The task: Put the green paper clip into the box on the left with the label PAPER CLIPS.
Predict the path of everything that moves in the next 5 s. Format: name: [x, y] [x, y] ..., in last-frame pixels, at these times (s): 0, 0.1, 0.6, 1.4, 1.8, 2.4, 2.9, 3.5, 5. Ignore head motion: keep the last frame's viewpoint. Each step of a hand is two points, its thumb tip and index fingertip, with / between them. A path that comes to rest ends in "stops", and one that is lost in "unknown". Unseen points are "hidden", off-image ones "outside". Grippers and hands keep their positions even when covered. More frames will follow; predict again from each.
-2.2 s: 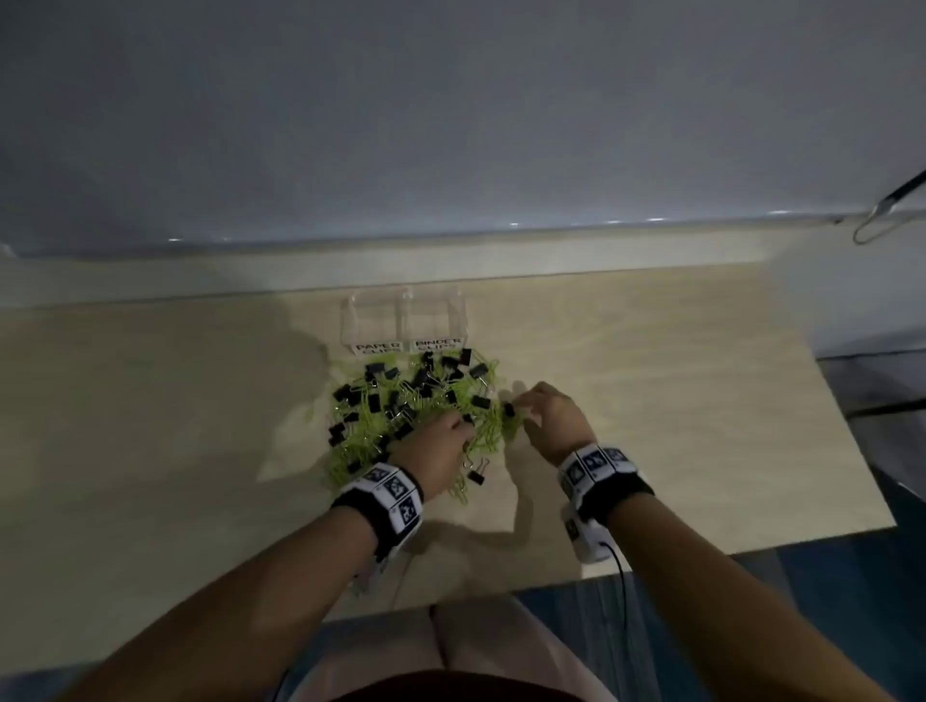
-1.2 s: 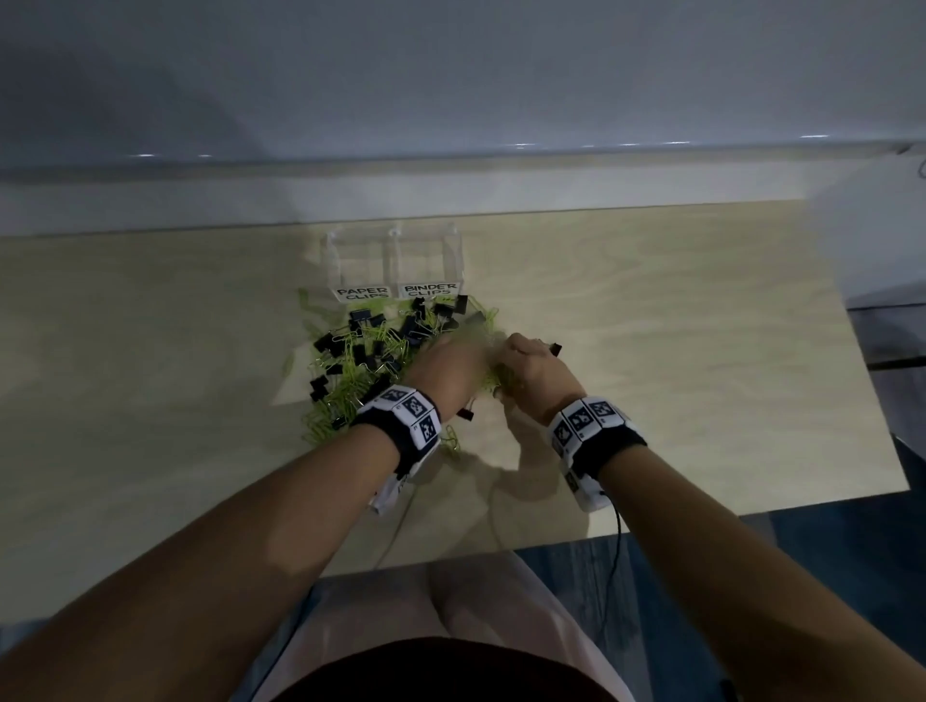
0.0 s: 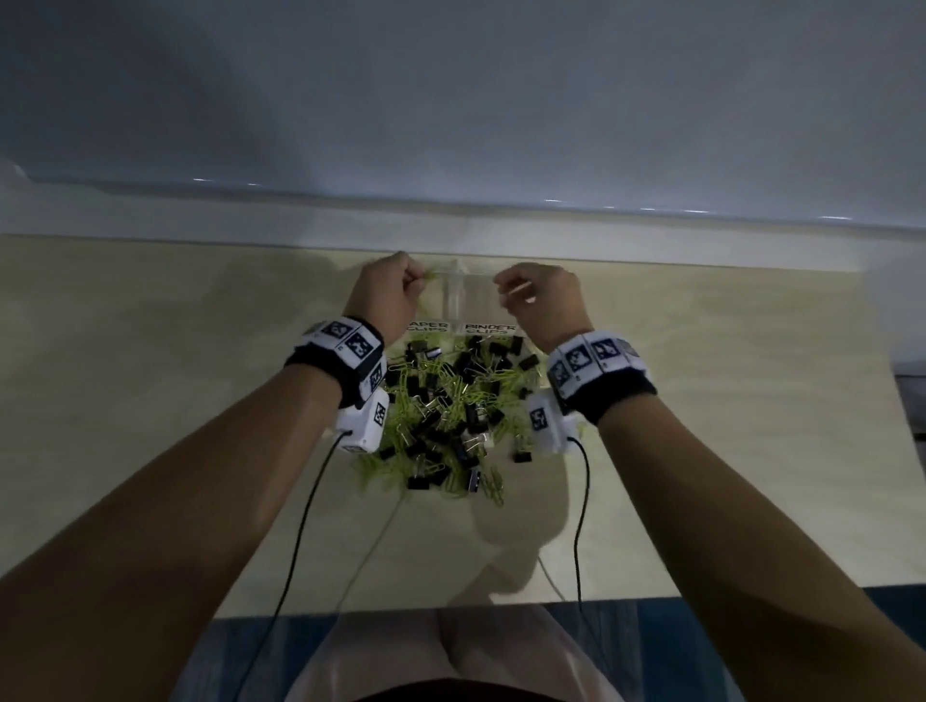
black binder clip: hidden hidden [528, 402] [586, 415] stops
black binder clip: [522, 457] [522, 457] [522, 457] [529, 461] [595, 472] hidden hidden hidden hidden
bunch of green paper clips: [428, 275] [433, 298] [428, 304] [428, 304] [428, 304] [428, 304] [428, 304] [428, 304] hidden
bunch of green paper clips: hidden hidden hidden hidden hidden hidden [509, 417] [491, 375] [431, 302]
left hand: [419, 279]/[420, 277] [430, 289]/[429, 282] [496, 415]/[499, 409] [485, 482]/[486, 463] [466, 485]/[482, 449] [515, 438]/[515, 380] [513, 429]/[507, 398] [489, 384]/[489, 377] [493, 376]/[472, 381]
right hand: [513, 299]/[496, 286] [559, 327]/[542, 319] [525, 414]/[515, 394] [520, 475]/[524, 468] [599, 481]/[586, 464] [532, 425]/[519, 399] [523, 437]/[516, 409] [541, 387]/[539, 381] [584, 371]/[585, 367]

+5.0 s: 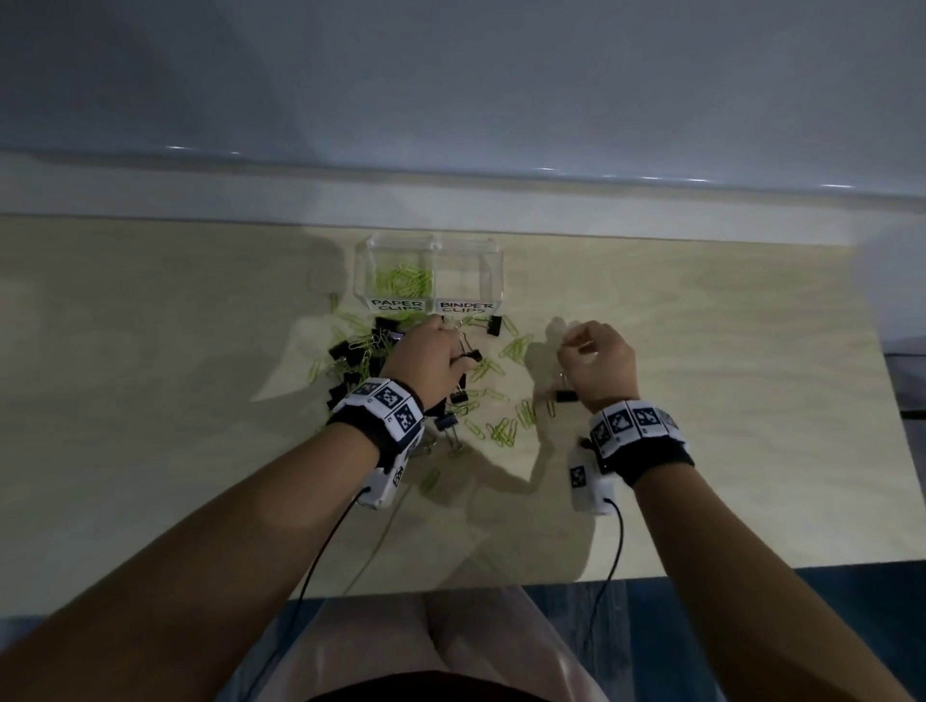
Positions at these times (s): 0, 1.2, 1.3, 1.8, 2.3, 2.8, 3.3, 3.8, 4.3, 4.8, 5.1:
black binder clip: hidden [475, 356] [475, 356] [507, 354] [580, 372] [581, 373] hidden hidden hidden hidden hidden
black binder clip: hidden hidden hidden [449, 430] [449, 430] [449, 430] [455, 428] [536, 422] hidden hidden hidden
left hand: [469, 356]/[448, 362] [468, 401]/[451, 378] [466, 396]/[453, 377] [386, 361]/[390, 355] [447, 417]/[449, 399] [424, 425]/[430, 400] [445, 420]/[448, 397] [404, 383]/[400, 353] [458, 386]/[461, 373] [468, 387]/[465, 369] [450, 383]/[450, 375]
right hand: [565, 350]/[566, 346] [463, 350]/[481, 343] [466, 354]/[480, 343] [512, 358]/[511, 352] [563, 373]/[571, 363] [468, 389]/[471, 393] [466, 426]/[473, 416] [525, 423]/[527, 418] [495, 403]/[493, 406] [481, 416]/[475, 368] [490, 399]/[484, 384]

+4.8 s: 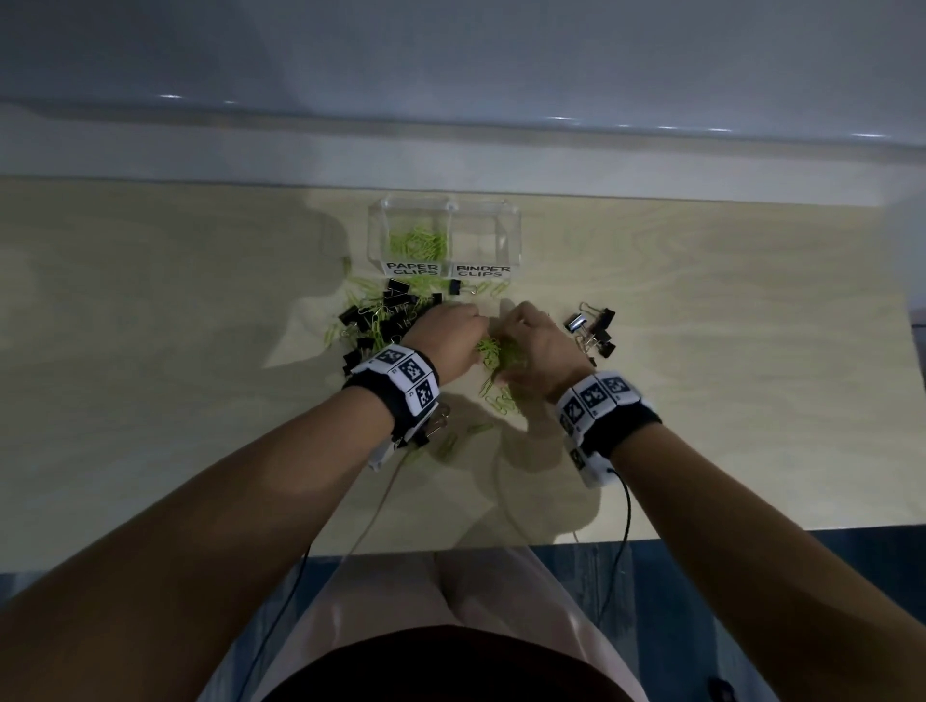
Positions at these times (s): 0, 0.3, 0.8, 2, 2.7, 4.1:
bunch of green paper clips: [495, 353] [485, 348] [411, 245] [415, 245] hidden hidden
bunch of green paper clips: hidden hidden hidden [480, 355] [486, 284] [417, 246]
left hand: [485, 352]/[482, 334] [468, 348]/[468, 340] [409, 250]/[404, 239] [476, 358]/[475, 340] [475, 330]/[470, 333] [408, 351]/[415, 344]
right hand: [499, 381]/[492, 333] [508, 364]/[502, 349] [479, 276]/[478, 262] [500, 374]/[492, 366] [495, 265]/[498, 260] [552, 340]/[537, 323]

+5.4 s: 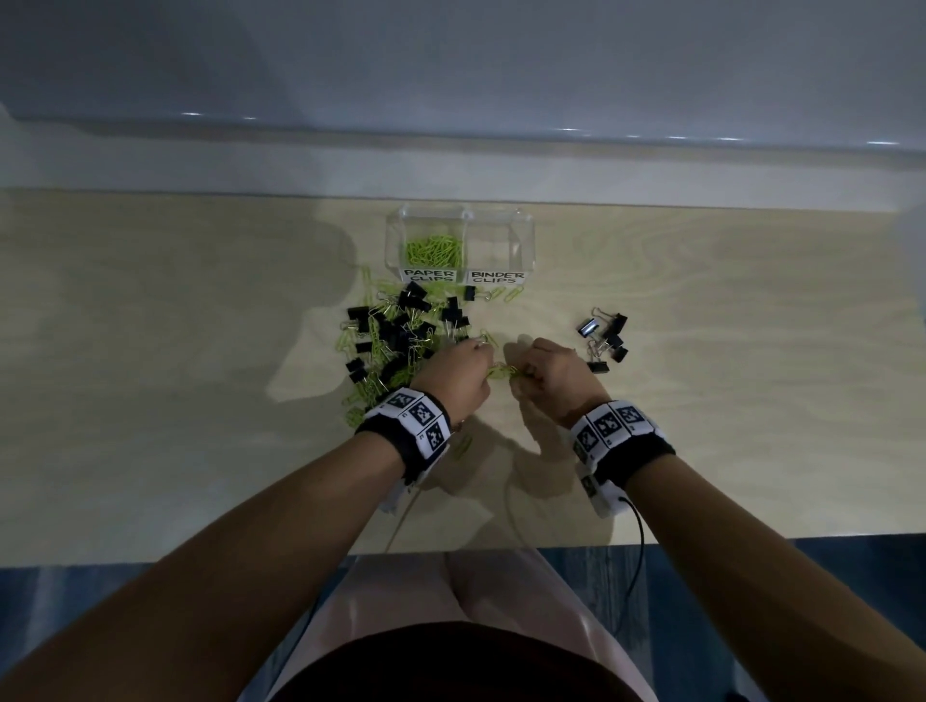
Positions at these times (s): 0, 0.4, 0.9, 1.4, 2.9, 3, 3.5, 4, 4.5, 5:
bunch of green paper clips: [502, 371] [497, 282] [466, 268] [432, 250] hidden hidden hidden hidden hidden hidden
left hand: [481, 375]/[483, 367] [459, 335]/[462, 324] [438, 241]/[437, 231] [463, 319]/[461, 310] [383, 316]/[381, 293] [404, 315]/[406, 291] [450, 314]/[461, 304] [420, 303]/[424, 289] [552, 378]/[598, 378] [457, 329]/[483, 291]
right hand: [524, 384]/[518, 376] [497, 291]/[501, 292] [483, 267]/[469, 270] [480, 313]/[482, 319] [482, 355]/[473, 339] [462, 352]/[455, 336] [462, 370]/[458, 354] [620, 349]/[615, 341] [607, 368]/[579, 357] [552, 324]/[533, 310]

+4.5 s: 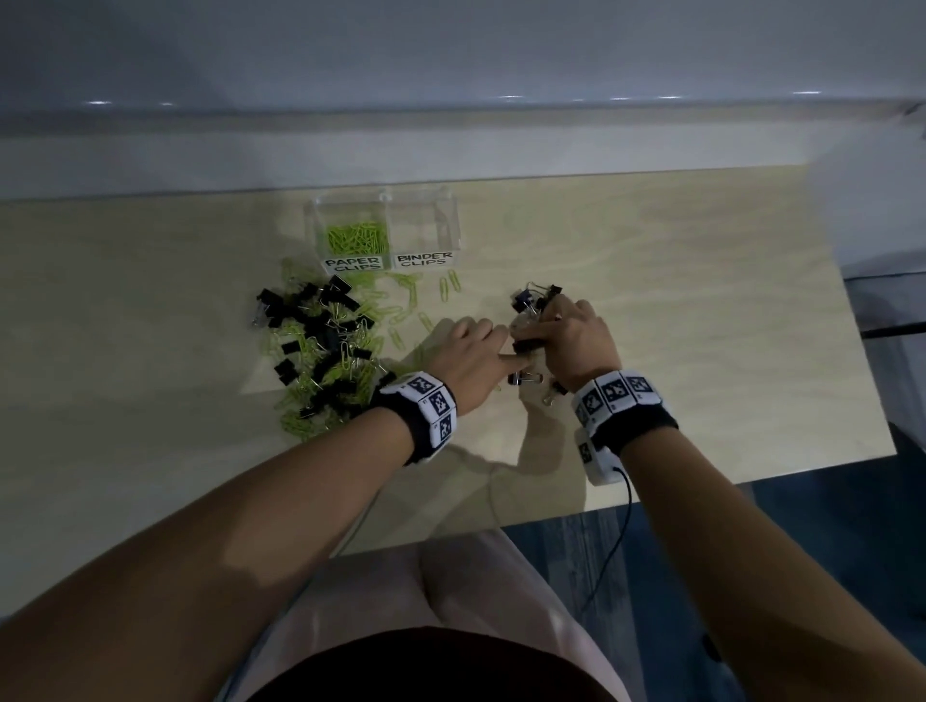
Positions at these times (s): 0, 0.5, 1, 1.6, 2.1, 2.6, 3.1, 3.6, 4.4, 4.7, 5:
black binder clip: hidden hidden hidden hidden hidden hidden hidden [403, 364] [501, 332] stops
black binder clip: hidden hidden hidden hidden hidden hidden hidden hidden hidden [422, 370] [445, 364]
bunch of green paper clips: hidden [428, 339] [420, 359] [428, 343] [394, 289] [357, 228] [349, 239] hidden hidden hidden hidden
left hand: [489, 357]/[536, 352] [388, 318]/[412, 276] [414, 395]/[406, 316] [408, 347]/[411, 340] [371, 275]/[369, 269] [353, 233]/[354, 214] [363, 429]/[364, 402] [332, 407]/[346, 371] [355, 450]/[349, 439] [292, 398]/[291, 377] [349, 386]/[354, 364]
right hand: [545, 341]/[516, 333] [484, 303]/[464, 291] [436, 382]/[428, 309] [449, 360]/[431, 334] [428, 301]/[426, 290] [395, 258]/[380, 249] [380, 411]/[370, 399] [407, 369]/[404, 361] [375, 409]/[375, 396] [419, 380]/[417, 376] [437, 394]/[440, 376]

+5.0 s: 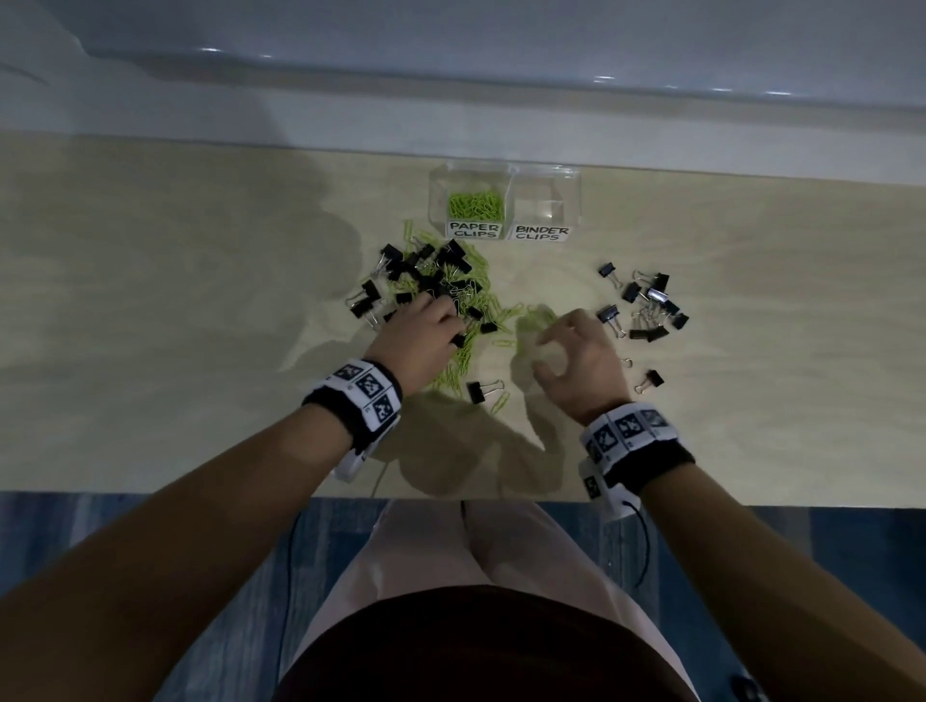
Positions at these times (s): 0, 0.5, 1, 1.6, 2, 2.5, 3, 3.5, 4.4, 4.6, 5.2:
black binder clip: [546, 336] [582, 331] [582, 331] [582, 331] [582, 331] [582, 331] [582, 331] [582, 331] [582, 331] [582, 331] hidden
black binder clip: [476, 392] [475, 385] [529, 348] [592, 305] stops
black binder clip: [488, 327] [488, 327] [488, 327] [494, 324] [533, 316] [616, 309] [612, 321] stops
bunch of green paper clips: hidden hidden hidden hidden hidden [529, 318] [504, 323] [525, 291] [475, 206] hidden hidden
left hand: [456, 342]/[461, 324] [447, 335]/[444, 324] [445, 351]/[441, 326] [460, 317]/[469, 298] [470, 315]/[487, 302] [459, 352]/[464, 325] [484, 345]/[478, 323] [487, 305]/[490, 306] [457, 393]/[460, 347] [464, 392]/[457, 336] [463, 330]/[460, 325]
right hand: [537, 363]/[542, 347] [473, 401]/[479, 382] [544, 332]/[551, 318] [489, 333]/[494, 322] [541, 310]/[539, 303] [604, 314]/[607, 301] [508, 339]/[507, 318] [531, 304]/[529, 294] [498, 347]/[487, 301] [479, 357]/[470, 310] [512, 328]/[506, 321]

